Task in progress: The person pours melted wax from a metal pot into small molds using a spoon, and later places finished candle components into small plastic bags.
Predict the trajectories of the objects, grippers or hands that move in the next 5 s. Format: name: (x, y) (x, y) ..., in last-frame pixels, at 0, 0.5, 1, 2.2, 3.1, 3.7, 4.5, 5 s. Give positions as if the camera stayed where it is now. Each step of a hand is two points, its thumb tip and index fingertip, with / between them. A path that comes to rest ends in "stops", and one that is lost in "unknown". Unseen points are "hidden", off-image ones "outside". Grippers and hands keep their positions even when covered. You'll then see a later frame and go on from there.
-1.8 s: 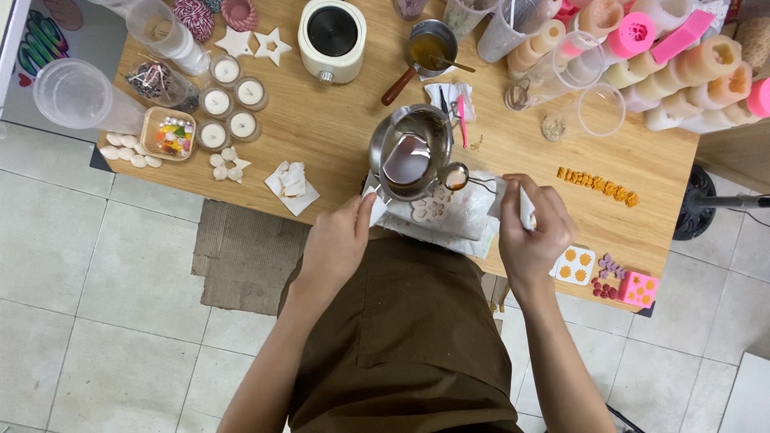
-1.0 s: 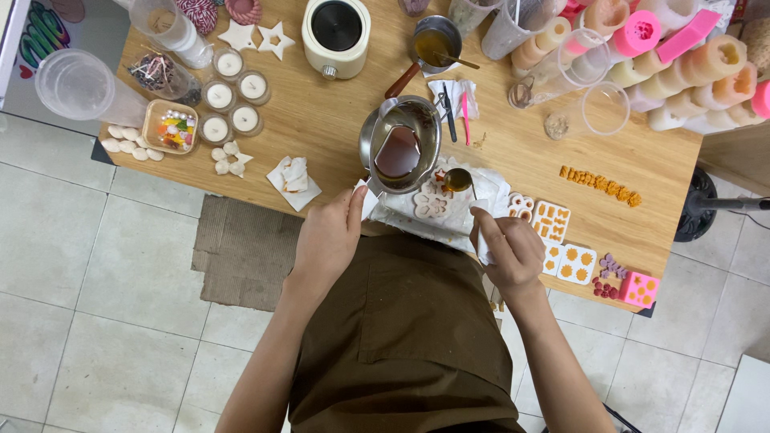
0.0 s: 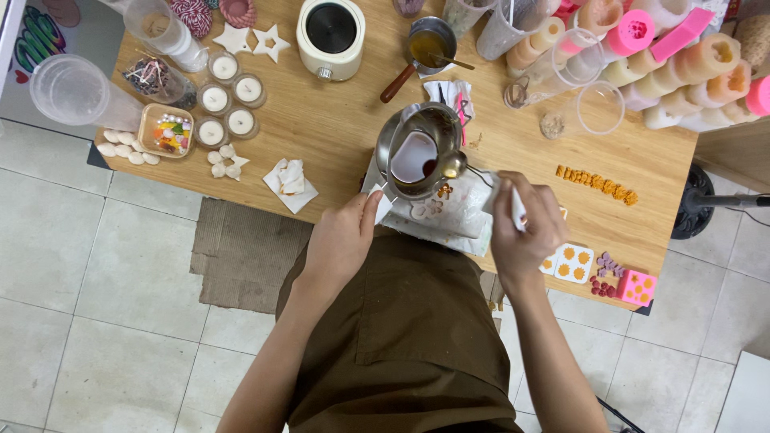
steel wax melting pot: (423, 152) (441, 161) (441, 163) (401, 149) (400, 147) (402, 147) (435, 160) (438, 161)
small metal ladle spoon: (454, 165) (446, 158) (441, 164) (460, 187) (458, 183) (458, 183) (440, 161) (439, 164)
left hand: (379, 195)/(370, 216) (391, 207)/(378, 228) (392, 208)/(379, 227) (358, 193)/(348, 217) (356, 190)/(345, 214) (357, 192)/(347, 214) (387, 205)/(374, 223) (388, 206)/(377, 224)
right hand: (507, 178)/(509, 170) (479, 174)/(482, 165) (480, 174)/(485, 164) (508, 196)/(514, 190) (481, 215)/(480, 205) (487, 213)/(487, 202) (475, 180)/(475, 168) (476, 175)/(477, 166)

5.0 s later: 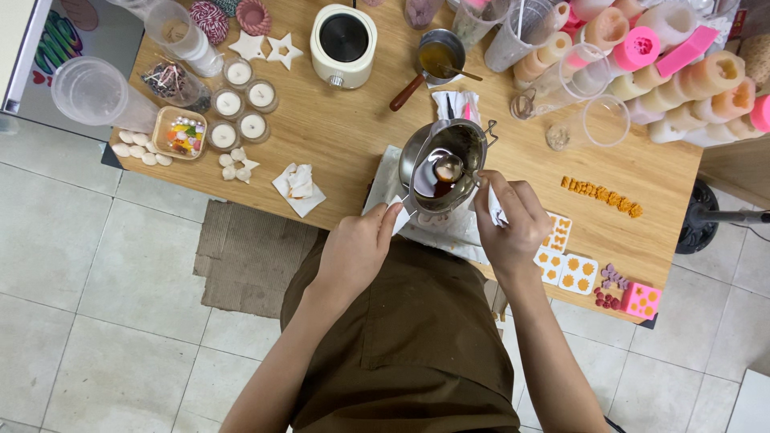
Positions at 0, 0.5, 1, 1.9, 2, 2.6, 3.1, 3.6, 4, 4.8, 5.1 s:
steel wax melting pot: (448, 166) (432, 160) (397, 148) (399, 149) (399, 149) (400, 149) (412, 155) (424, 162) (424, 162) (393, 149) (391, 149)
small metal ladle spoon: (449, 168) (442, 173) (449, 183) (444, 182) (444, 183) (444, 184) (431, 161) (426, 163) (427, 170) (441, 185) (440, 182)
left hand: (397, 209)/(385, 227) (385, 202)/(380, 209) (354, 191)/(345, 213) (356, 190)/(347, 214) (357, 189)/(347, 214) (357, 190)/(347, 215) (367, 195)/(360, 208) (376, 204)/(368, 221) (376, 203)/(366, 221) (350, 192)/(342, 213) (347, 191)/(339, 213)
right hand: (485, 181)/(486, 172) (501, 175)/(504, 167) (488, 196)/(489, 188) (462, 218)/(463, 206) (461, 220)/(459, 207) (462, 216)/(465, 205) (470, 185)/(468, 175) (456, 181)/(456, 168) (463, 177)/(468, 166) (480, 196)/(482, 188) (466, 203)/(465, 192)

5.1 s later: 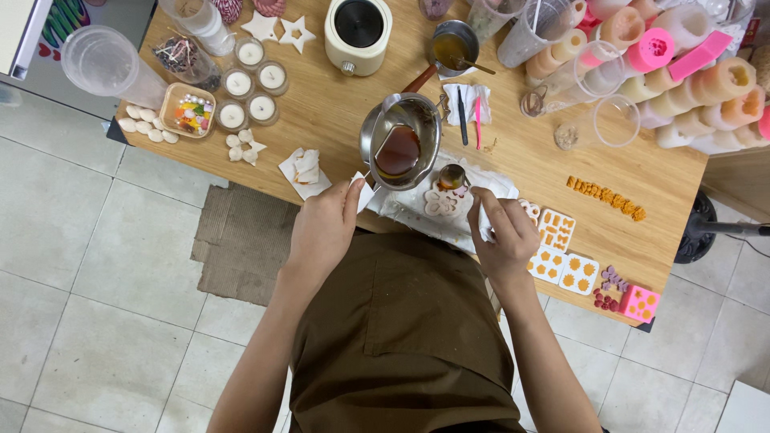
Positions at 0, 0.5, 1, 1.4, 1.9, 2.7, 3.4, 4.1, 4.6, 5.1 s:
steel wax melting pot: (404, 142) (404, 142) (409, 141) (428, 151) (433, 152) (409, 147) (407, 145) (409, 145) (417, 150) (433, 156)
small metal ladle spoon: (452, 177) (452, 177) (456, 170) (436, 150) (434, 155) (442, 171) (455, 191) (453, 190) (439, 160) (431, 158)
left hand: (360, 183)/(349, 205) (361, 183)/(349, 208) (364, 181)/(352, 205) (380, 191)/(373, 205) (383, 194)/(372, 212) (363, 185)/(355, 202) (362, 186)/(353, 203) (362, 186)/(354, 206) (368, 191)/(360, 209) (380, 200)/(370, 219)
right hand: (477, 199)/(478, 187) (473, 202)/(473, 190) (511, 181)/(511, 173) (473, 163)/(475, 150) (468, 165)/(471, 151) (491, 176)/(494, 167) (479, 219)/(480, 210) (469, 220)/(472, 214) (488, 174)/(489, 166) (462, 175)/(464, 160)

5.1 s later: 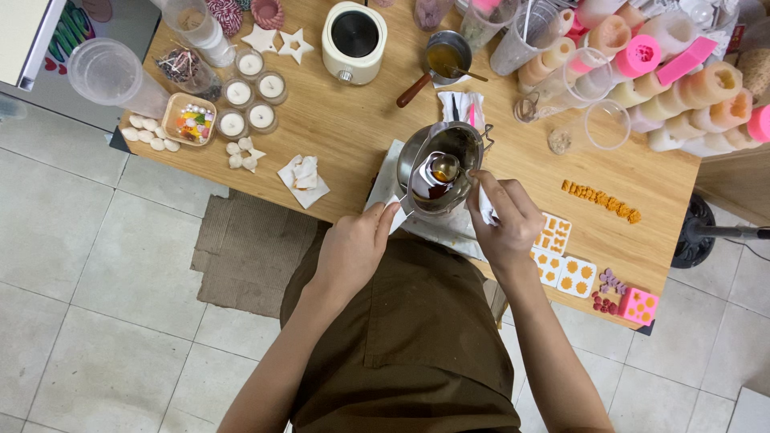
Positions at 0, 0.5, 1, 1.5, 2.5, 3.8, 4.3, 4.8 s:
steel wax melting pot: (445, 167) (447, 166) (448, 165) (441, 165) (424, 159) (435, 163) stops
small metal ladle spoon: (444, 168) (446, 170) (445, 171) (445, 175) (465, 202) (451, 172) (442, 171) (436, 173)
left hand: (394, 209)/(384, 228) (396, 207)/(383, 225) (397, 207)/(386, 222) (393, 205)/(382, 222) (380, 201)/(369, 219) (388, 203)/(379, 218) (387, 204)/(377, 222) (387, 204)/(375, 226)
right hand: (475, 185)/(476, 171) (482, 177)/(487, 167) (482, 175)/(485, 167) (493, 176)/(494, 168) (492, 228)/(490, 220) (509, 177)/(511, 168) (479, 178)/(483, 169) (467, 180)/(471, 168)

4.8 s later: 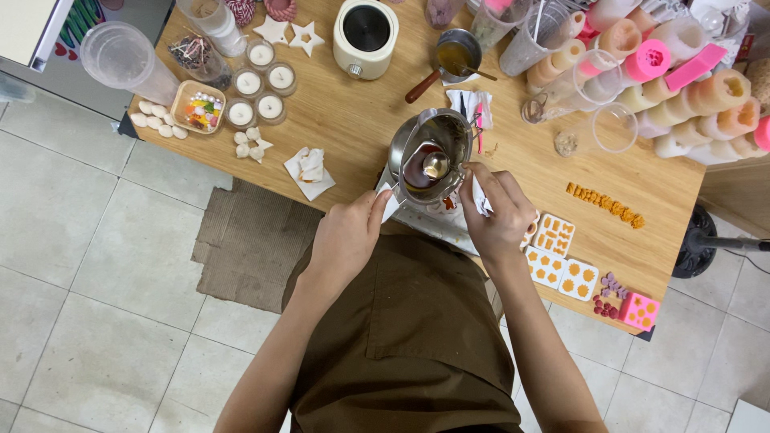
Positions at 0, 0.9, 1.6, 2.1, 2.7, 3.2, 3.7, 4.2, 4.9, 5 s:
steel wax melting pot: (436, 155) (415, 154) (408, 153) (409, 151) (409, 151) (410, 151) (413, 151) (422, 153) (413, 153) (412, 152)
small metal ladle spoon: (437, 166) (451, 180) (447, 183) (448, 182) (450, 182) (450, 182) (452, 176) (431, 161) (455, 186) (454, 185)
left hand: (387, 195)/(374, 216) (369, 194)/(364, 207) (365, 191)/(357, 210) (365, 191)/(358, 208) (366, 191)/(358, 209) (367, 191)/(360, 210) (369, 191)/(361, 208) (374, 197)/(367, 218) (371, 193)/(363, 210) (370, 193)/(363, 210)
right hand: (467, 174)/(471, 162) (501, 184)/(504, 174) (477, 203)/(477, 193) (473, 206)/(472, 197) (467, 213)/(468, 199) (465, 216)/(465, 202) (493, 188)/(495, 180) (467, 169)/(468, 158) (478, 212)/(477, 203) (475, 212)/(476, 202)

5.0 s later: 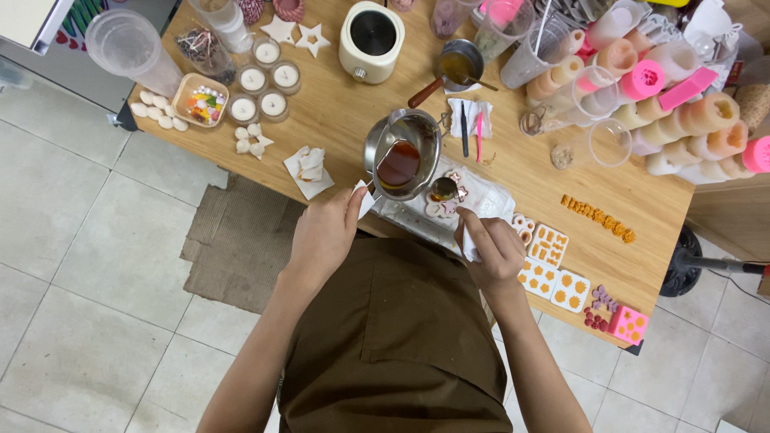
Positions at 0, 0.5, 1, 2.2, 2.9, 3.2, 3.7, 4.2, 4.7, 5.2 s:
steel wax melting pot: (405, 155) (408, 154) (409, 152) (423, 156) (423, 156) (421, 154) (420, 155) (410, 156) (406, 152) (405, 151)
small metal ladle spoon: (444, 190) (443, 189) (443, 190) (427, 154) (423, 159) (427, 157) (426, 163) (444, 198) stops
right hand: (463, 218)/(464, 208) (459, 226)/(454, 214) (456, 229)/(448, 217) (455, 169)/(456, 151) (459, 168)/(462, 152) (463, 164)/(465, 151) (472, 165)/(474, 153) (487, 203)/(489, 197) (473, 214)/(475, 204) (468, 218)/(467, 210)

